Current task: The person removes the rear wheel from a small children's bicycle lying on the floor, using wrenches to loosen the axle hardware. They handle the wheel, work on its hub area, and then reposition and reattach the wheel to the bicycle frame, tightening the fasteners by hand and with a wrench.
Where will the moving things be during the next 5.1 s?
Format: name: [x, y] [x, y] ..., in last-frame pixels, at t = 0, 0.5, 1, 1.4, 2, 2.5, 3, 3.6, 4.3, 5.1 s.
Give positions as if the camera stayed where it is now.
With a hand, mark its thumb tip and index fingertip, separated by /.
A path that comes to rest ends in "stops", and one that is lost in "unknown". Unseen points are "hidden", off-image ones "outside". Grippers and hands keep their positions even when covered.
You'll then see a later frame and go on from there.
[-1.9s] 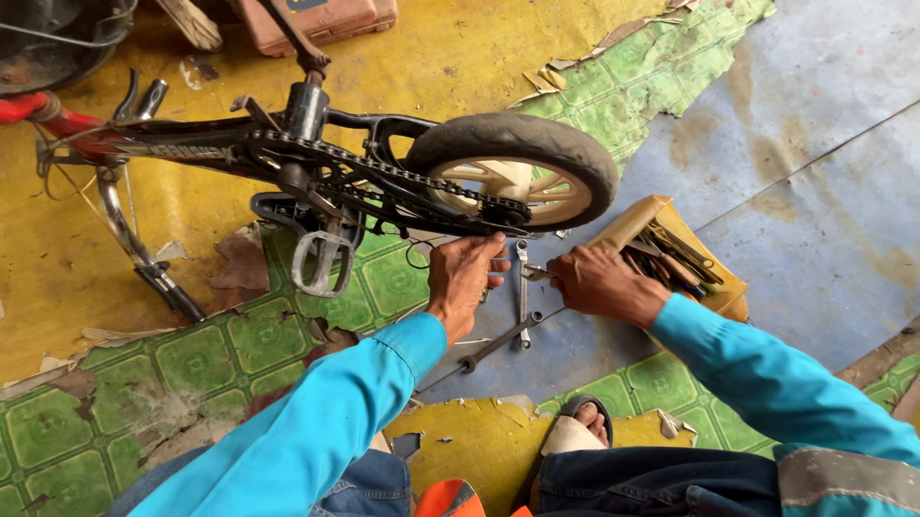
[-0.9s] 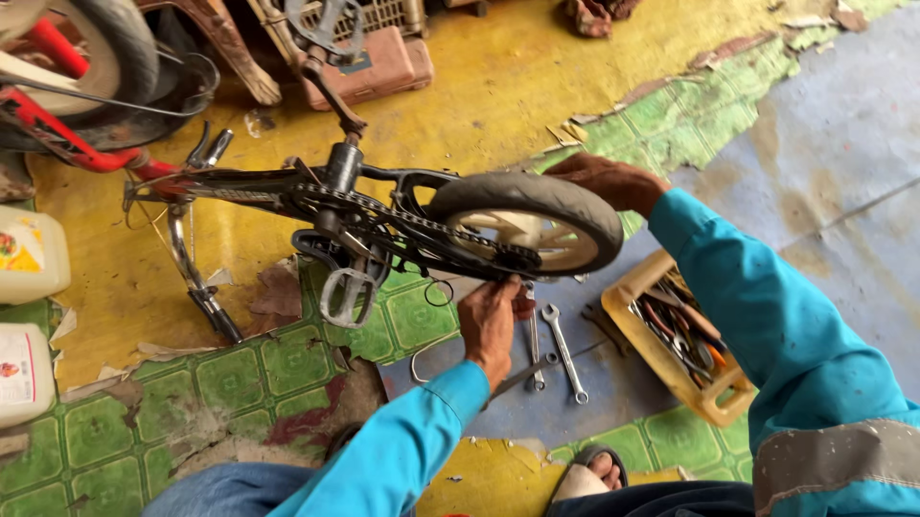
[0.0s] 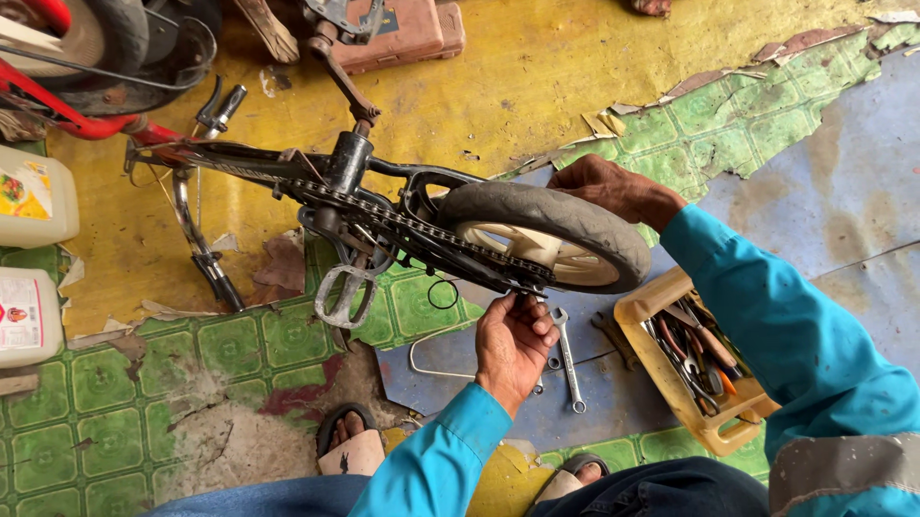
bicycle crank with pedals: [339, 187] [339, 187] [339, 187] [339, 187] [339, 187] [339, 187] [339, 187] [339, 190] [322, 193] [331, 182]
bicycle chain: [424, 227] [424, 227] [424, 227] [424, 227] [424, 227] [424, 227] [378, 241] [342, 372] stops
left hand: [513, 292]/[524, 303] [522, 301]/[522, 312] [518, 299]/[529, 323] [520, 300]/[527, 321] [526, 302]/[519, 311] [510, 282]/[499, 278] [483, 255]/[484, 249] [400, 212]/[401, 210] [309, 157]/[317, 138] [281, 200]/[300, 170]
right hand: [549, 199]/[551, 208] [554, 200]/[551, 203] [550, 199]/[540, 200] [549, 200]/[538, 200] [553, 205]/[538, 200] [576, 184]/[573, 173] [563, 257]/[587, 217] [550, 250]/[569, 210] [542, 250]/[562, 209] [558, 251]/[576, 200]

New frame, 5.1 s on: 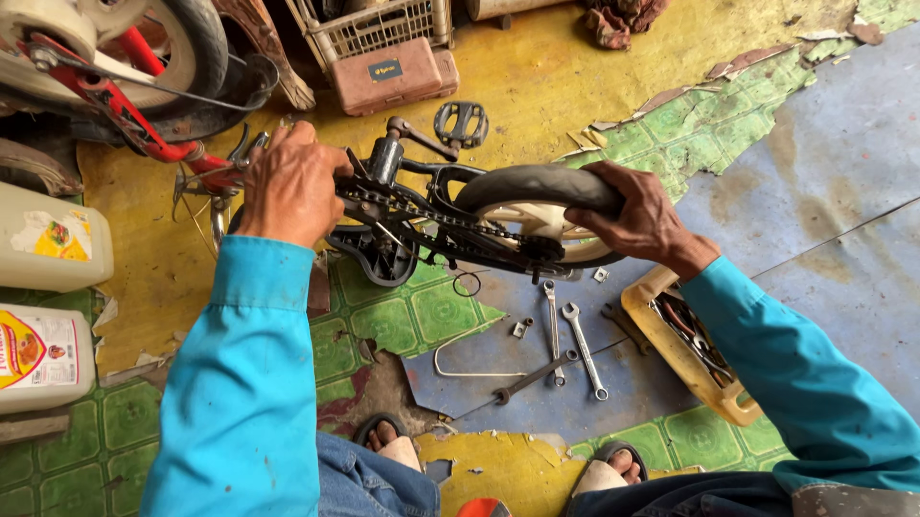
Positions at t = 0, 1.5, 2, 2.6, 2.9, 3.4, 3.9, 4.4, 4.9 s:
small cream-spoked wheel with sprocket: [539, 217] [546, 216] [558, 220] [563, 222] [567, 221] [599, 216] [607, 216] [624, 238] [628, 245]
bicycle chain: [448, 223] [475, 212] [477, 220] [471, 218] [468, 219] [466, 223] stops
left hand: [331, 196]/[346, 169] [545, 246]/[550, 239] [556, 283]/[552, 280] [544, 284]/[551, 282] [549, 281]/[546, 281] [552, 279]/[553, 274] [551, 280]/[563, 280] [547, 291]/[557, 282] [551, 300]/[565, 292]
right hand: [569, 218]/[579, 175] [583, 220]/[592, 184] [587, 223]/[598, 190] [597, 225]/[606, 192] [603, 223]/[611, 190] [641, 216]/[648, 181] [634, 224]/[656, 188] [640, 241]/[675, 219] [640, 243]/[680, 219]

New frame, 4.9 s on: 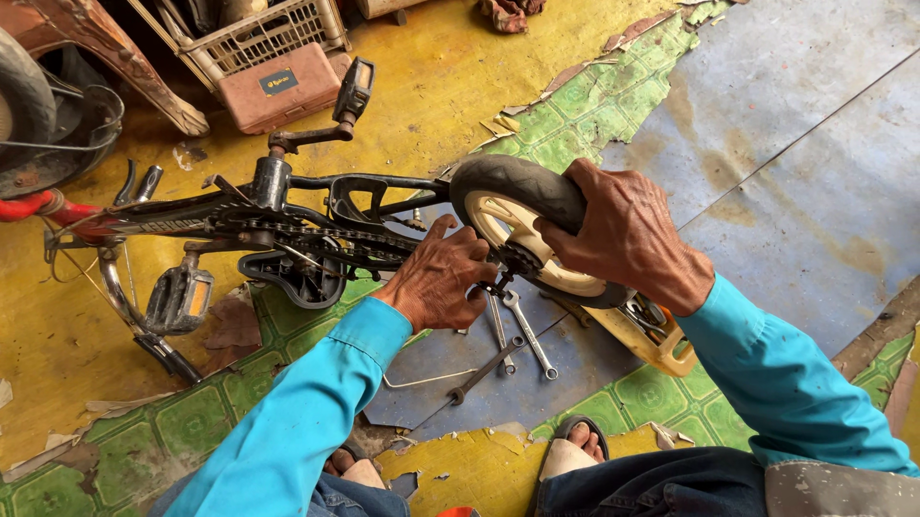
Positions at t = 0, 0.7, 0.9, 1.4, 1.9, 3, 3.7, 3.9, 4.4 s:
small cream-spoked wheel with sprocket: [536, 230] [591, 201] [601, 174] [568, 179] [572, 182] [504, 159] [432, 157] [437, 153] [397, 160]
left hand: [473, 296]/[485, 286] [499, 279]/[494, 270] [521, 272]/[509, 234] [509, 219]/[499, 225] [512, 221]/[503, 229] [408, 178]/[413, 191] [362, 188]/[362, 178] [362, 174]/[374, 184] [329, 181]/[349, 192]
right hand: [541, 227]/[574, 197] [595, 186]/[634, 158] [621, 157]/[658, 132] [605, 160]/[637, 138] [605, 167]/[636, 140] [503, 164]/[547, 107] [405, 174]/[446, 105] [429, 172]/[458, 115] [472, 152]/[468, 154]

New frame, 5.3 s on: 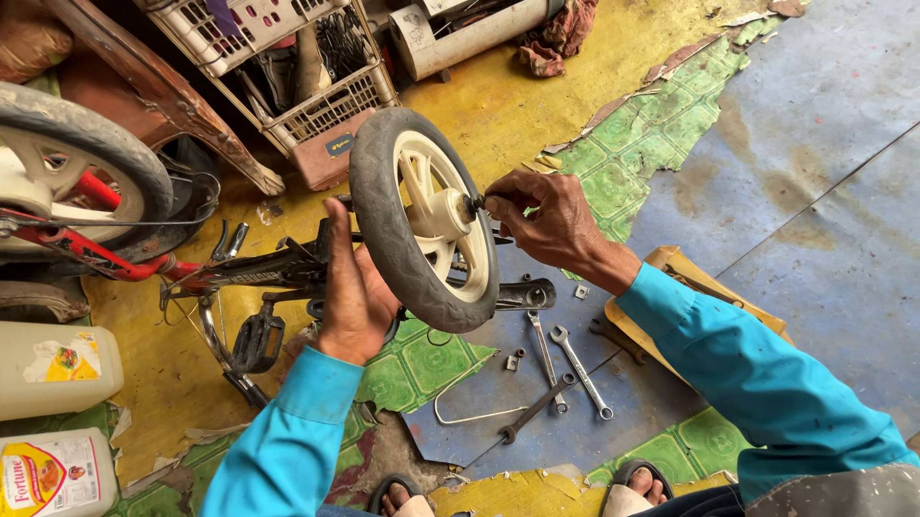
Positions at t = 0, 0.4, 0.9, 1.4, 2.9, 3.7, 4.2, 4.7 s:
small cream-spoked wheel with sprocket: [425, 218] [419, 224] [430, 219] [429, 201] [489, 208] stops
left hand: [329, 212]/[417, 204] [380, 237]/[399, 225] [405, 234]/[414, 228] [410, 222]/[415, 216] [436, 223]/[447, 227] [447, 222]/[457, 222] [443, 216]/[457, 222] [435, 209]/[456, 232]
right hand: [490, 203]/[488, 201] [484, 207]/[481, 203] [495, 209]/[491, 204] [495, 211]/[492, 182] [529, 200]/[516, 189] [532, 199]/[522, 195] stops

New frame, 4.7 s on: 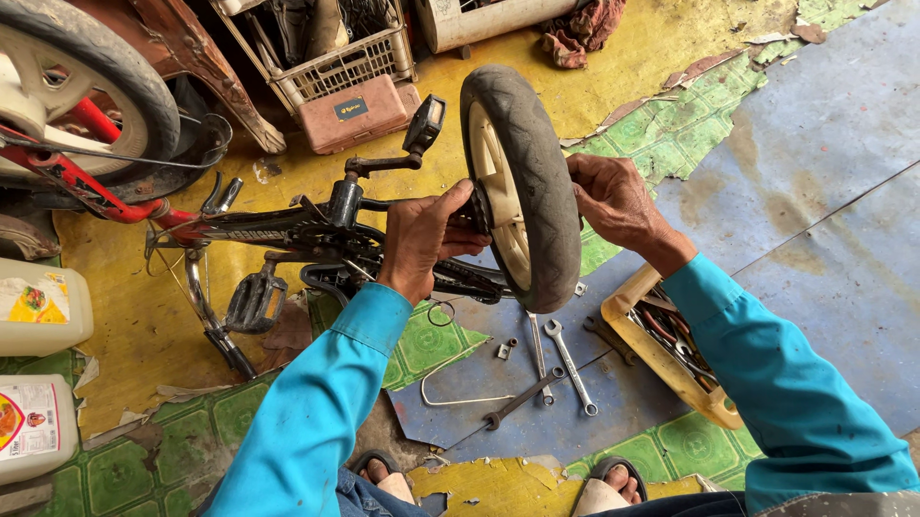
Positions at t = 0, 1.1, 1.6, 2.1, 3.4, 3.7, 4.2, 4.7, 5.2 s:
small cream-spoked wheel with sprocket: [519, 191] [522, 194] [524, 193] [523, 190] [493, 192] [491, 195] [485, 200] stops
left hand: [464, 184]/[480, 211] [466, 187]/[482, 210] [466, 210]/[472, 216] [471, 214]/[473, 222] [420, 203]/[437, 209] [424, 202]/[435, 209] [453, 160]/[436, 166] [428, 189]/[419, 175] [428, 201]/[424, 175]
right hand: [559, 182]/[546, 182] [558, 180]/[547, 182] [560, 184]/[546, 173] [558, 175]/[547, 182] [541, 181]/[536, 199] [545, 179]/[539, 202] [533, 189]/[530, 202] [560, 167]/[571, 132] [567, 172]/[565, 147]

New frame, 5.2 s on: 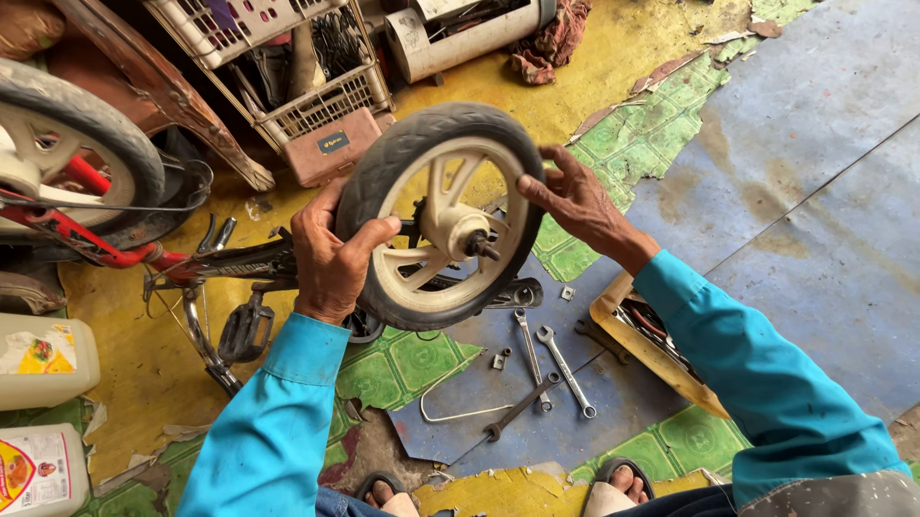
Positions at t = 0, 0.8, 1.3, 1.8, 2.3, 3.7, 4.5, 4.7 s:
small cream-spoked wheel with sprocket: [441, 217] [569, 150] [611, 199] [605, 222] [614, 236] [586, 259] stops
bicycle crank with pedals: [287, 283] [316, 249] [318, 250] [314, 250] [300, 248] [321, 253] stops
left hand: [390, 220]/[385, 197] [395, 193]/[379, 163] [376, 195]/[363, 168] [374, 198]/[361, 172] [338, 195]/[324, 170] [260, 216]/[247, 208] [236, 212]/[242, 218] [153, 222]/[126, 228]
right hand: [525, 182]/[525, 159] [639, 113]/[642, 101] [636, 159]/[666, 155] [624, 185]/[659, 193] [634, 220]/[665, 229] [484, 317]/[491, 303] [458, 312]/[458, 293] [460, 308]/[469, 300]

